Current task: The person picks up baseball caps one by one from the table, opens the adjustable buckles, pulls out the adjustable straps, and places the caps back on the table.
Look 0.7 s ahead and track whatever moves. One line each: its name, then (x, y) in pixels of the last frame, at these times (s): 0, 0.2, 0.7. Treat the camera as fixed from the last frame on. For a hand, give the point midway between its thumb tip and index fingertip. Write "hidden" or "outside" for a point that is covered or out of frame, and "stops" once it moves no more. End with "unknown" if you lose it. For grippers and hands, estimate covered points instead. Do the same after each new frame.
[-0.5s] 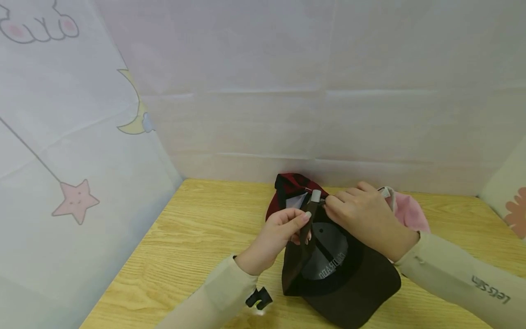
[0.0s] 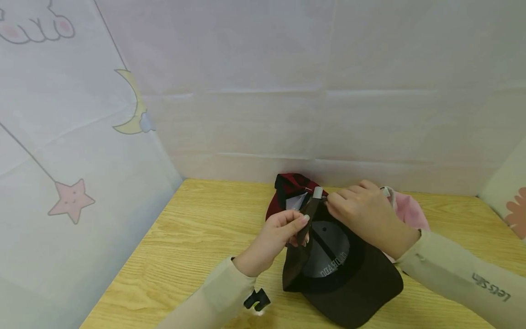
left hand: (313, 226) (310, 227) (296, 217)

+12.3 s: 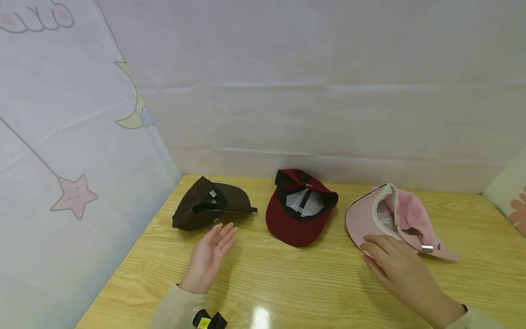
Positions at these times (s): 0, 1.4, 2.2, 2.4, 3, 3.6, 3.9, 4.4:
left hand: (224, 225) (230, 229) stops
right hand: (369, 255) (351, 243) (344, 238) (341, 239) (333, 239) (328, 240) (326, 241) (324, 236)

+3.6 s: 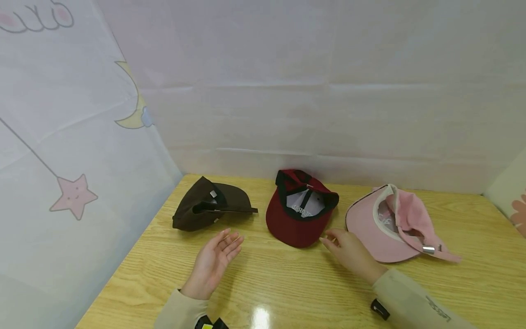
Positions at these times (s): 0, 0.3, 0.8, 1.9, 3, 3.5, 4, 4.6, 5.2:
dark red baseball cap: (301, 208) (301, 208) (301, 208) (302, 209) (311, 215) (313, 221) (315, 221) (316, 223) (314, 228)
left hand: (231, 232) (231, 232) (232, 232) (233, 233) (235, 233) (238, 232) (241, 231) (244, 230) (256, 231)
right hand: (328, 240) (326, 241) (325, 237) (333, 224) (350, 228) (359, 231) (364, 231) (368, 233) (368, 238)

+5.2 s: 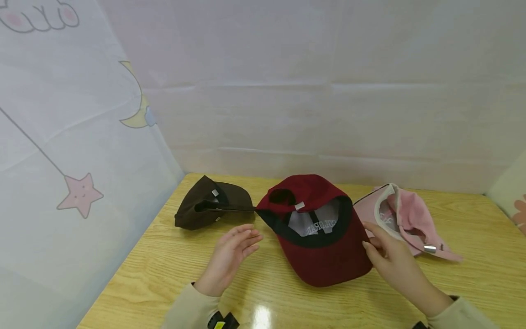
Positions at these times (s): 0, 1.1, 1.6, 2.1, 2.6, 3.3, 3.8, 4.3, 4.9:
dark red baseball cap: (316, 227) (310, 229) (304, 227) (296, 217) (292, 215) (296, 213) (294, 211) (299, 221) (312, 248)
left hand: (258, 229) (279, 222) (292, 230) (287, 247) (289, 248) (290, 229) (293, 226) (294, 226) (298, 220)
right hand: (369, 237) (366, 240) (364, 241) (361, 231) (354, 223) (349, 210) (316, 209) (308, 211) (303, 202)

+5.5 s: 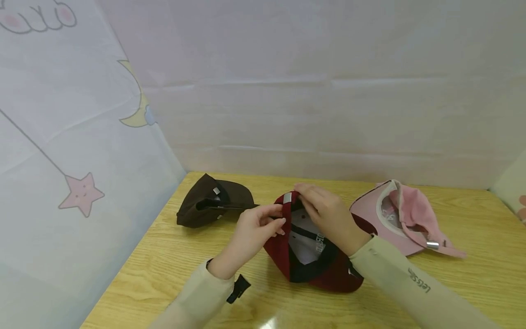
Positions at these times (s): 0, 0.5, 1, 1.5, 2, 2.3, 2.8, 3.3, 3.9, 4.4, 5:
dark red baseball cap: (309, 245) (309, 245) (310, 250) (310, 260) (310, 256) (310, 256) (308, 258) (308, 259) (310, 262) stops
left hand: (292, 216) (294, 200) (297, 210) (295, 217) (287, 211) (292, 221) stops
right hand: (304, 194) (307, 193) (302, 197) (300, 203) (303, 203) (302, 202) (307, 194) (302, 206) (301, 208) stops

